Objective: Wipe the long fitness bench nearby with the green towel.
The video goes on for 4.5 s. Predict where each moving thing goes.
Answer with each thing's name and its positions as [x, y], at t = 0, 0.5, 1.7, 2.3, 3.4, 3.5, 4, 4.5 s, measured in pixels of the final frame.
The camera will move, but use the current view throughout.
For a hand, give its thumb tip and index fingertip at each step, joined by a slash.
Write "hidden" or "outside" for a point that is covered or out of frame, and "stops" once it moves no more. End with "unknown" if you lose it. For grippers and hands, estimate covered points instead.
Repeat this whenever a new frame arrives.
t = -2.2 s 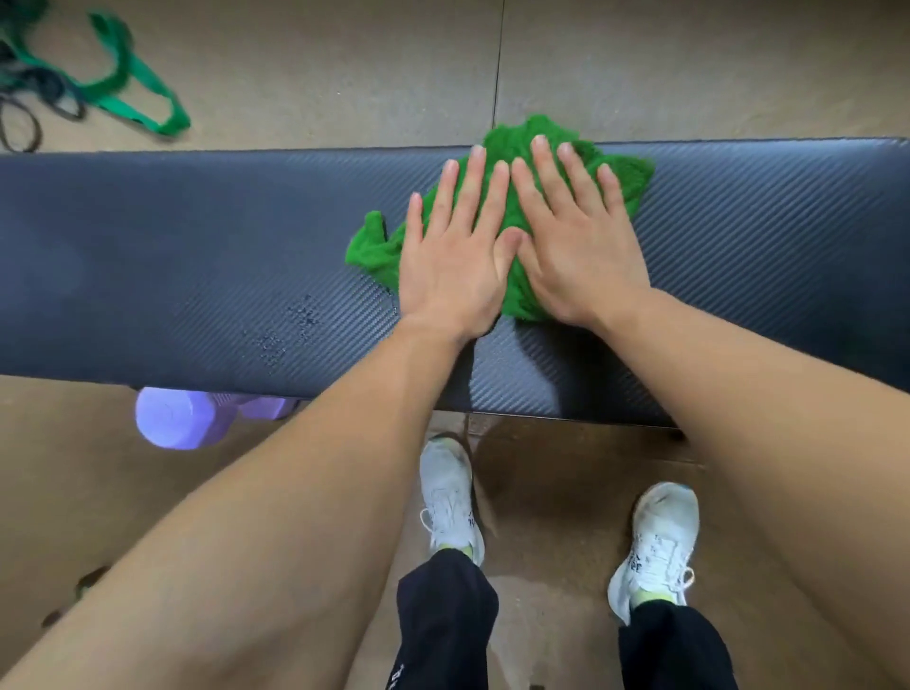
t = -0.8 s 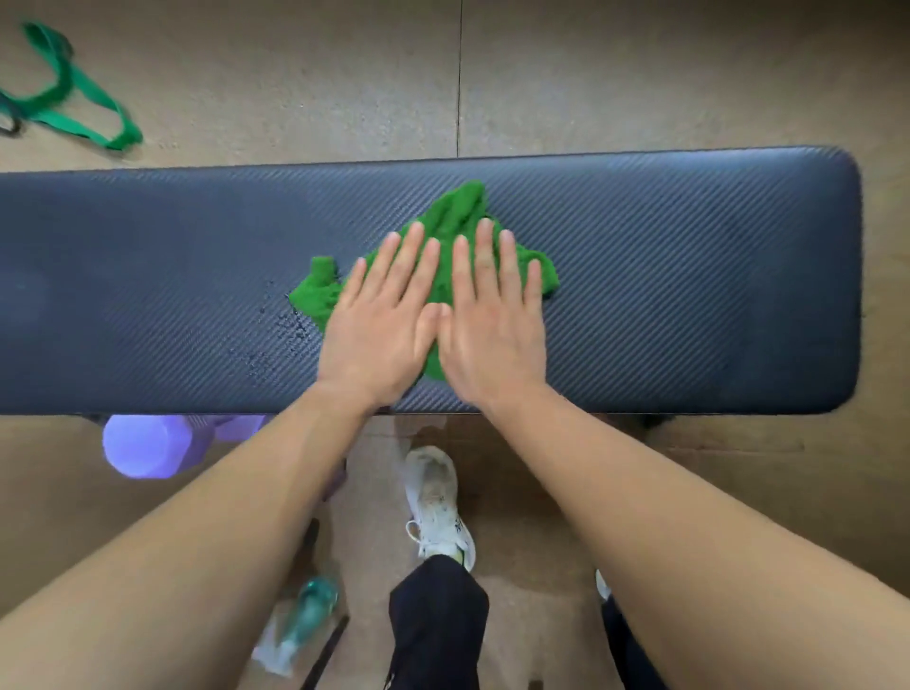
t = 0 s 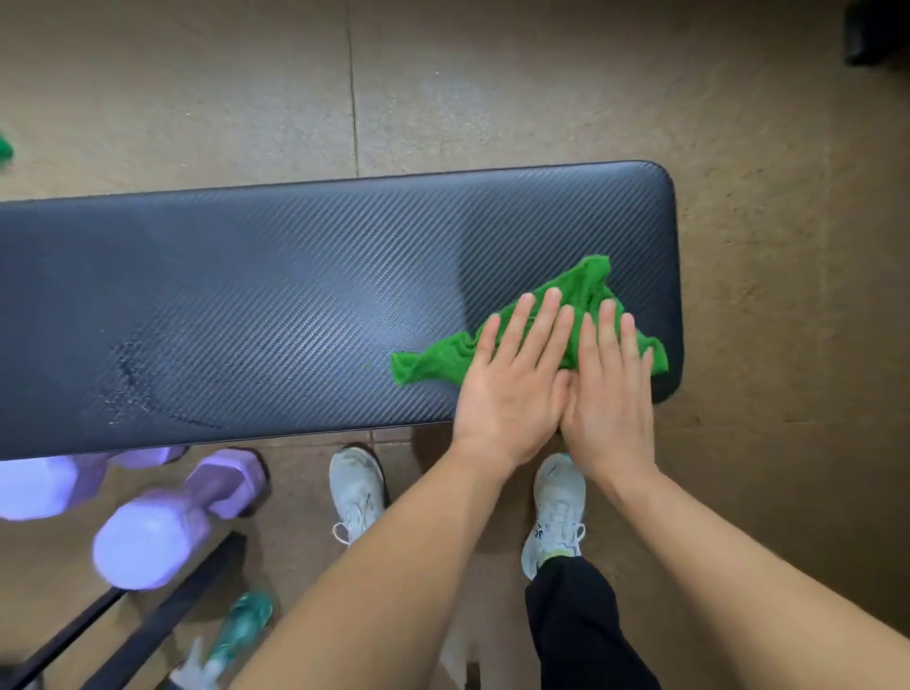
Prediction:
green towel: [562, 330] [228, 237] [88, 347] [73, 363] [62, 349] outside [10, 370] outside
left hand: [562, 374]/[555, 315] [219, 263]/[191, 207] [117, 365]/[61, 340] [128, 396]/[64, 369] [66, 370]/[2, 351] outside [37, 400]/outside outside
right hand: [572, 376]/[590, 326] [224, 238]/[243, 181] [92, 349]/[54, 318] [80, 380]/[55, 336] [74, 355]/[28, 312] outside [18, 379]/outside outside

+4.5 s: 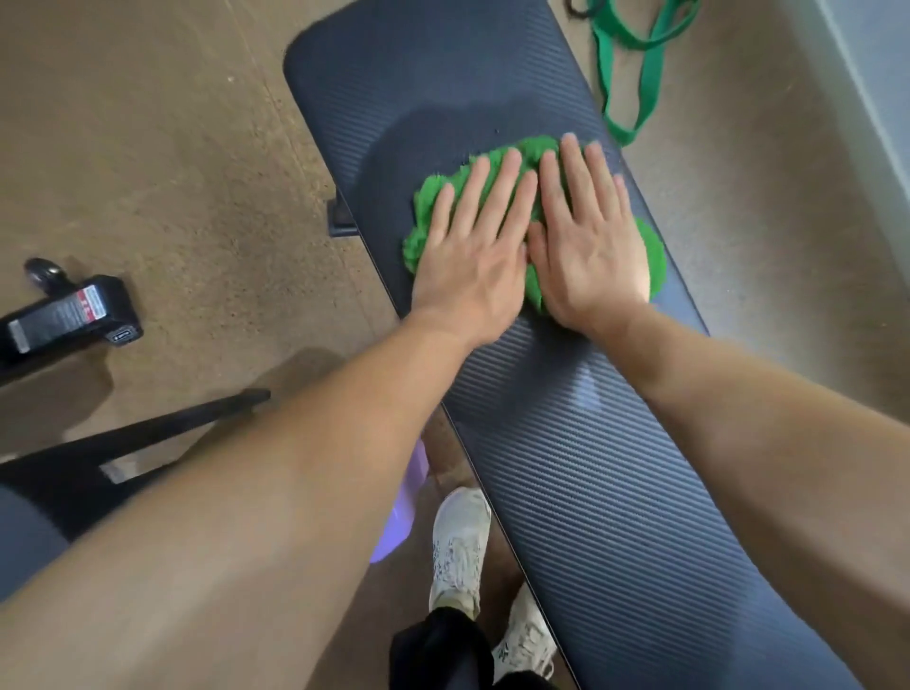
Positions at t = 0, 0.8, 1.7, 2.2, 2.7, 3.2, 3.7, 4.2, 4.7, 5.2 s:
green towel: [532, 221] [428, 84] [477, 22] [512, 301] [524, 251] [474, 38] [427, 233] [388, 209] [345, 159] [363, 257]
left hand: [516, 244]/[516, 178] [419, 88]/[379, 27] [461, 28]/outside [498, 313]/[488, 275] [410, 262]/[410, 223] outside [410, 271]/[358, 221] [318, 213]/[318, 164] [294, 97]/[301, 134] [352, 235]/[346, 248]
right hand: [536, 223]/[557, 165] [447, 65]/[437, 4] [487, 20]/outside [522, 296]/[516, 258] [504, 260]/[531, 197] [465, 21]/outside [406, 270]/[419, 205] [437, 97]/[437, 29] [428, 111]/[436, 31] [425, 108]/[436, 28]

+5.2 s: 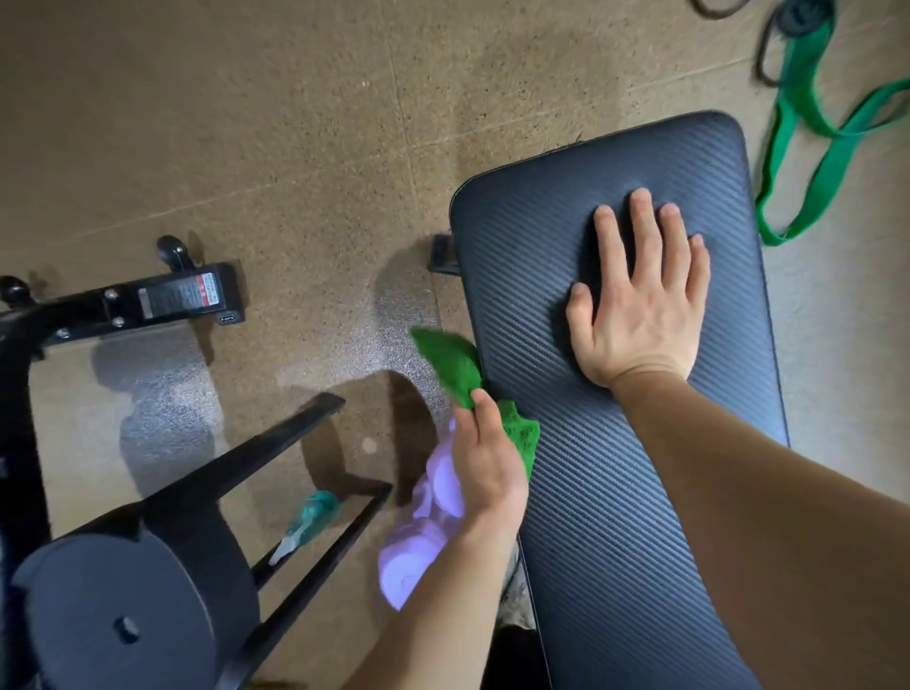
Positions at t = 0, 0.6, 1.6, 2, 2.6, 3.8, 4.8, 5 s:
green towel: [479, 405] [468, 311] [492, 171] [562, 148] [580, 125] [618, 369] [614, 268] [741, 141]
left hand: [476, 392]/[463, 380] [465, 316]/[470, 322] [593, 113]/[564, 151] [630, 107]/[600, 144] [733, 82]/[688, 118] [652, 447]/[636, 449] [607, 318]/[615, 281] [729, 163]/[752, 100]
right hand: [580, 286]/[617, 208] [582, 287]/[617, 209] [581, 287]/[617, 212] [582, 291]/[617, 213] [579, 287]/[617, 213] [671, 404]/[683, 334] [642, 289]/[647, 221] [743, 171]/[746, 149]

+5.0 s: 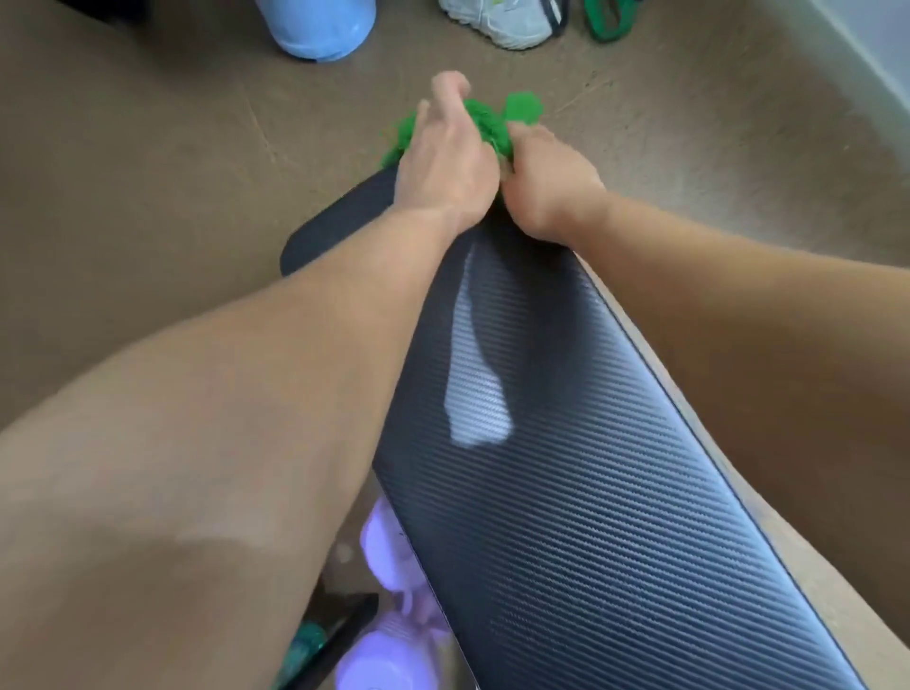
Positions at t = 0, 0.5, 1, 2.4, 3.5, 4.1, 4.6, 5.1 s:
green towel: [481, 131] [562, 249] [613, 331] [623, 365] [720, 439] [724, 525] [681, 475] [776, 626]
left hand: [470, 147]/[467, 99] [586, 204]/[560, 209] [619, 277]/[581, 293] [682, 336]/[630, 325] [722, 411]/[770, 380] [763, 498]/[714, 482] [711, 451]/[673, 443] [825, 596]/[770, 588]
right hand: [495, 152]/[505, 141] [585, 264]/[607, 191] [633, 327]/[622, 342] [641, 381]/[657, 383] [724, 499]/[732, 458] [754, 548]/[764, 558] [698, 488]/[701, 473] [814, 641]/[802, 631]

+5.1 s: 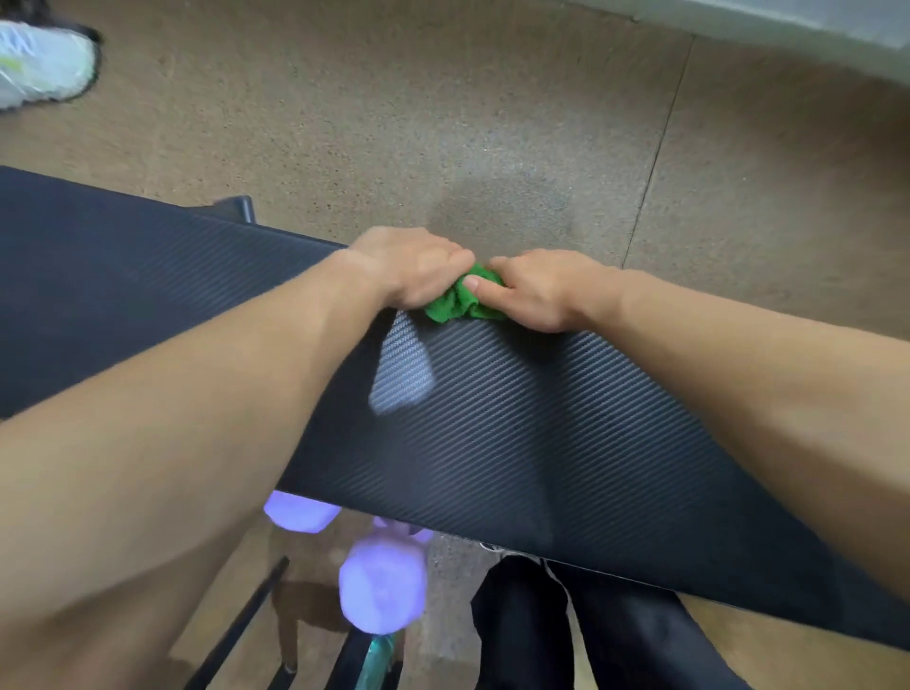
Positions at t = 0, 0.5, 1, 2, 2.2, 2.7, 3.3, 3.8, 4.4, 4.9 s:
green towel: [464, 296] [588, 323] [542, 310] [823, 372] outside outside outside outside outside outside
left hand: [459, 254]/[445, 279] [573, 287]/[553, 301] [540, 277]/[518, 299] [823, 342]/[776, 349] outside/[872, 379] outside/[865, 371] outside outside outside outside
right hand: [463, 281]/[494, 286] [593, 308]/[601, 309] [550, 291]/[554, 286] [856, 354]/[826, 342] outside outside outside outside outside outside

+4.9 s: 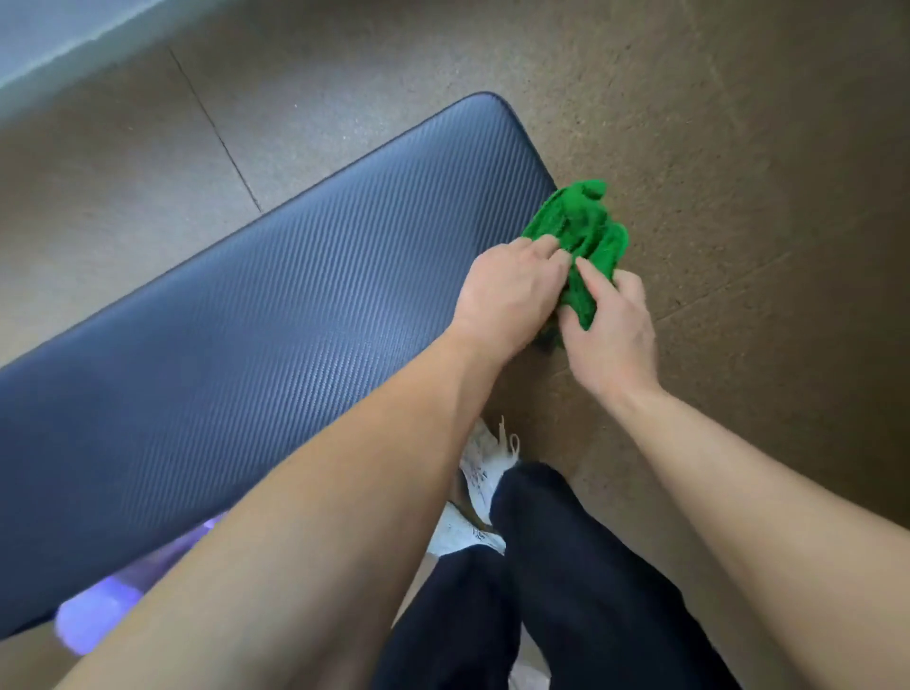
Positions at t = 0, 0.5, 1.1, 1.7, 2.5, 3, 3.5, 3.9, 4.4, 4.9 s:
green towel: [577, 248] [519, 275] [463, 312] [472, 340] [377, 407] [360, 410] [356, 390] [305, 420] [244, 455] [218, 471]
left hand: [548, 285]/[544, 287] [533, 308]/[505, 254] [431, 351]/[415, 322] [480, 382]/[467, 379] [378, 428]/[383, 406] [323, 425]/[360, 392] [344, 407]/[372, 388] [312, 452]/[339, 412] [230, 489]/[258, 452] [203, 509]/[231, 476]
right hand: [565, 306]/[579, 255] [544, 325]/[523, 267] [465, 354]/[436, 330] [477, 354]/[444, 343] [398, 407]/[341, 404] [371, 416]/[309, 406] [374, 413]/[317, 399] [332, 436]/[280, 431] [272, 455]/[207, 459] [238, 477]/[170, 484]

